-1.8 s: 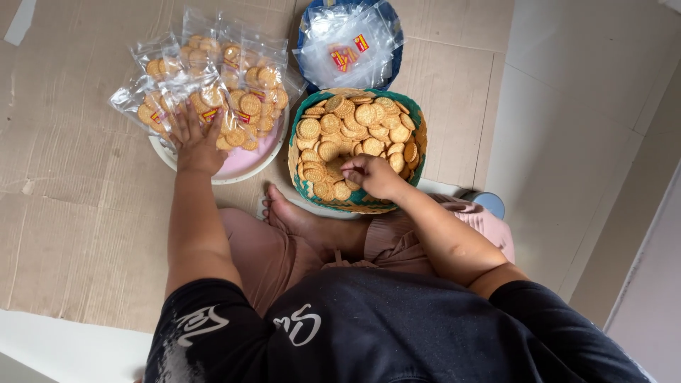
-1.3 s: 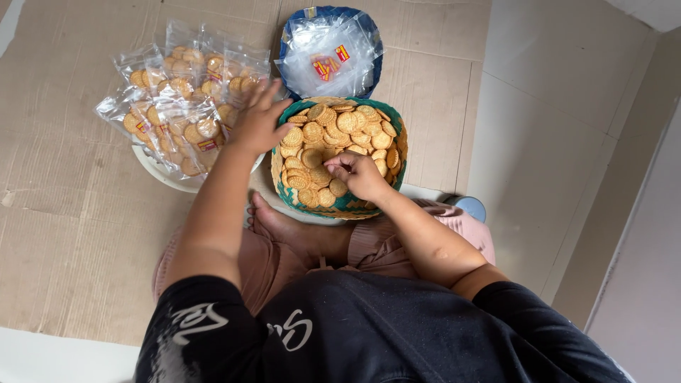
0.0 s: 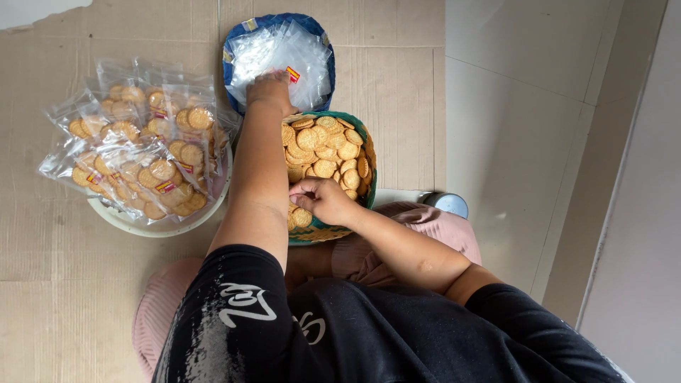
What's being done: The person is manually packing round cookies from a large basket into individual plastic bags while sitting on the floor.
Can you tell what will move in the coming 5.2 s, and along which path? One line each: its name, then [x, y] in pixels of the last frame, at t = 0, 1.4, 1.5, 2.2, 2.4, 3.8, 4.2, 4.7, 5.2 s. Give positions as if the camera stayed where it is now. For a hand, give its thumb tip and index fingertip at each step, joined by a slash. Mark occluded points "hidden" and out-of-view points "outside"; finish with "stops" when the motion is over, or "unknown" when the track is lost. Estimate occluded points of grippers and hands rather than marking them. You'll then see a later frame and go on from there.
clear plastic bag with red label: [279, 72] [287, 216] [289, 231] [308, 242] [312, 245] [309, 262] [315, 275] [315, 241] [249, 204]
left hand: [296, 112]/[282, 72] [236, 197]/[268, 172] [240, 195]/[282, 172] [272, 202]/[320, 177] [283, 204]/[329, 179] [308, 217]/[341, 194] [317, 224]/[338, 216] [320, 223]/[334, 193] [225, 191]/[254, 160]
right hand: [295, 201]/[289, 198] [303, 213]/[310, 221] [305, 225]/[312, 233] [329, 222]/[337, 224] [331, 212]/[342, 172] [327, 215]/[331, 214] [332, 234]/[336, 222] [333, 221]/[341, 212] [302, 160]/[302, 155]

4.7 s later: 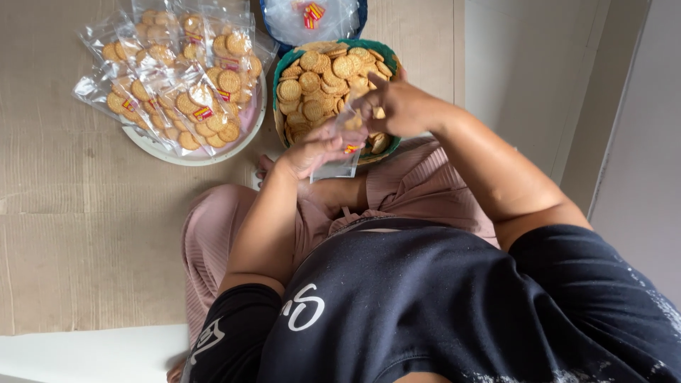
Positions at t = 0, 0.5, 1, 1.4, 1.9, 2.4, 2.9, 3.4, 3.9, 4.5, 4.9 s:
clear plastic bag with red label: [346, 136] [282, 100] [279, 106] [290, 104] [301, 109] [323, 128] [327, 132] [321, 126] [318, 118] stops
round cookie: hidden hidden hidden hidden [350, 114] [361, 62] [343, 90] [314, 162] [316, 158] stops
left hand: [346, 138]/[360, 116] [256, 99]/[281, 76] [247, 101]/[279, 77] [248, 99]/[294, 81] [259, 97]/[310, 83] [292, 109]/[337, 112] [299, 113]/[343, 118] [284, 107]/[333, 106] [280, 105]/[327, 100] [278, 102]/[323, 97] [277, 102]/[322, 96]
right hand: [360, 134]/[368, 127] [329, 74]/[330, 69] [328, 150]/[346, 144] [338, 149]/[333, 157] [360, 117]/[355, 111] [375, 62]/[380, 49] [349, 85]/[356, 77] [351, 107]/[346, 108] [353, 140]/[357, 140] [354, 141]/[353, 134] [358, 139]/[358, 132]

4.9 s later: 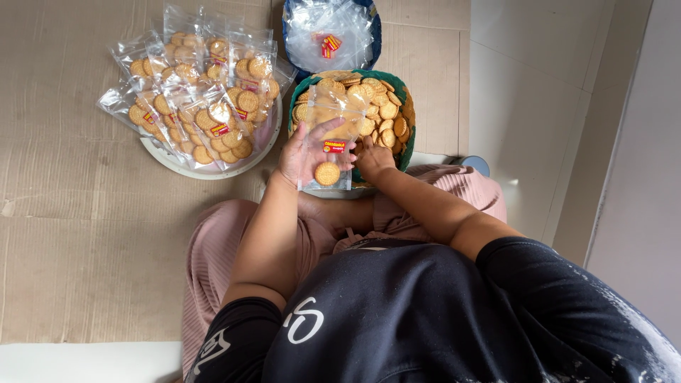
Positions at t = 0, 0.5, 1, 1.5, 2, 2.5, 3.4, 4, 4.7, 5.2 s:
clear plastic bag with red label: [331, 136] [328, 136] [336, 145] [342, 156] [339, 101] [345, 109] stops
round cookie: [328, 173] [325, 172] [326, 178] [326, 182] [310, 116] [316, 117] [310, 112] [309, 104] stops
round cookie: hidden hidden [384, 88] [365, 127] [334, 108] [340, 118] [340, 122] [339, 114] [335, 114] [331, 119]
left hand: [296, 122]/[339, 118] [294, 121]/[336, 117] [310, 129]/[350, 132] [322, 138]/[355, 144] [259, 114]/[310, 106] [326, 132]/[316, 122] [320, 127]/[311, 120] [313, 121]/[309, 119] stops
right hand: [367, 160]/[366, 153] [367, 163]/[368, 166] [391, 89]/[400, 80] [365, 121]/[366, 119] [372, 106]/[384, 103] [370, 134]/[359, 101] [357, 134]/[354, 111] [365, 121]/[351, 105] [352, 127]/[350, 106] [359, 132]/[348, 111]

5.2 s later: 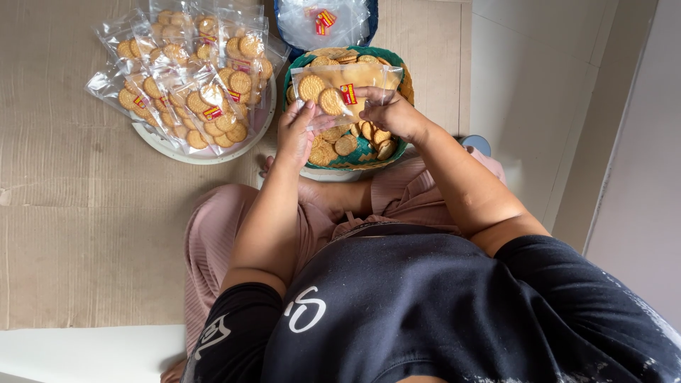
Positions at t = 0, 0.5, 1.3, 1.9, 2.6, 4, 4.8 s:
clear plastic bag with red label: [346, 91] [346, 86] [340, 95] [346, 104] [342, 117] [341, 127] [303, 94]
round cookie: [312, 88] [312, 89] [306, 91] [314, 99] [311, 111] [311, 122] [267, 99]
round cookie: [332, 101] [336, 100] [326, 107] [331, 115] [322, 129] [318, 142] [277, 118]
left hand: [310, 102]/[311, 106] [310, 104]/[322, 101] [306, 99]/[308, 105] [300, 100]/[324, 96] [322, 109]/[326, 101] [326, 123]/[325, 111] [275, 116]/[273, 99]
right hand: [362, 115]/[349, 92] [376, 100]/[363, 91] [366, 119]/[350, 100] [352, 129]/[348, 114] [360, 133]/[353, 125] [369, 145]/[374, 137] [362, 100]/[363, 95]

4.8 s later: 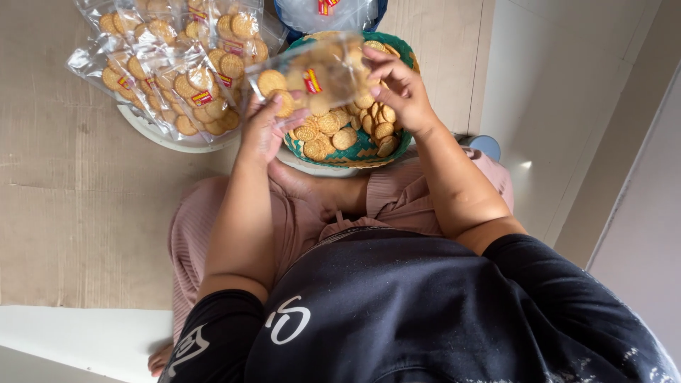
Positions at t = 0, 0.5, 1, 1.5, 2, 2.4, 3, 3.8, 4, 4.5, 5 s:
clear plastic bag with red label: [309, 80] [290, 92] [286, 94] [281, 94] [286, 100] [291, 104] [301, 111] [308, 112] [306, 114] [307, 113] [294, 106]
round cookie: [271, 83] [247, 113] [252, 107] [244, 106] [250, 109] [258, 109] [269, 112] [276, 116] [275, 116] [273, 117] [259, 113]
round cookie: [281, 103] [264, 134] [263, 125] [256, 125] [260, 127] [266, 130] [278, 131] [287, 135] [284, 135] [286, 138] [273, 134]
round cookie: hidden hidden hidden [341, 83] [344, 73] [322, 90] [297, 116] [301, 110] [298, 113] [293, 110] [278, 107]
left hand: [279, 101]/[277, 83] [248, 121]/[254, 114] [253, 109]/[257, 108] [244, 109]/[247, 110] [250, 116]/[255, 98] [259, 113]/[255, 114] [276, 115]/[270, 109] [261, 107]/[286, 113] [265, 109]/[283, 113] [285, 115]/[284, 118] [272, 110]/[272, 113]
right hand: [369, 89]/[370, 83] [322, 132]/[336, 123] [326, 121]/[330, 120] [349, 76]/[349, 67] [355, 64]/[355, 63] [335, 81]/[337, 103] [332, 124]/[320, 117] [317, 117]/[312, 99] [316, 121]/[314, 110] [327, 121]/[313, 105] [334, 116]/[324, 102]

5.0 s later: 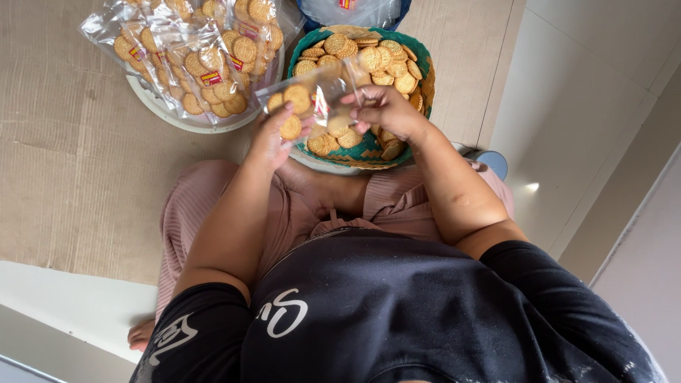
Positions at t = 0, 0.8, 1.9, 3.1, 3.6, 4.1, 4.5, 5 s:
clear plastic bag with red label: [314, 100] [301, 86] [300, 88] [311, 107] [318, 110] [318, 110] [321, 115] [323, 117]
round cookie: [278, 103] [261, 97] [258, 98] [273, 105] [280, 107] [282, 107] stops
round cookie: [289, 127] [276, 120] [272, 121] [283, 128] [290, 130] stops
round cookie: [297, 99] [277, 90] [275, 92] [293, 103] [301, 105] [302, 104] [305, 104] [308, 107]
round cookie: hidden hidden [372, 69] [341, 115] [339, 117] [326, 116] [317, 123] [313, 127]
left hand: [291, 102]/[290, 104] [270, 98]/[274, 101] [265, 103]/[273, 98] [288, 107]/[287, 109] [296, 109]/[294, 110] [299, 111]/[296, 108] [302, 109]/[299, 106] [304, 111]/[302, 109]
right hand: [354, 115]/[345, 100] [337, 136]/[329, 117] [383, 69]/[381, 68] [348, 118]/[339, 101] [344, 129]/[333, 96] [340, 125]/[336, 100] [345, 128]/[332, 109] [352, 138]/[335, 120]

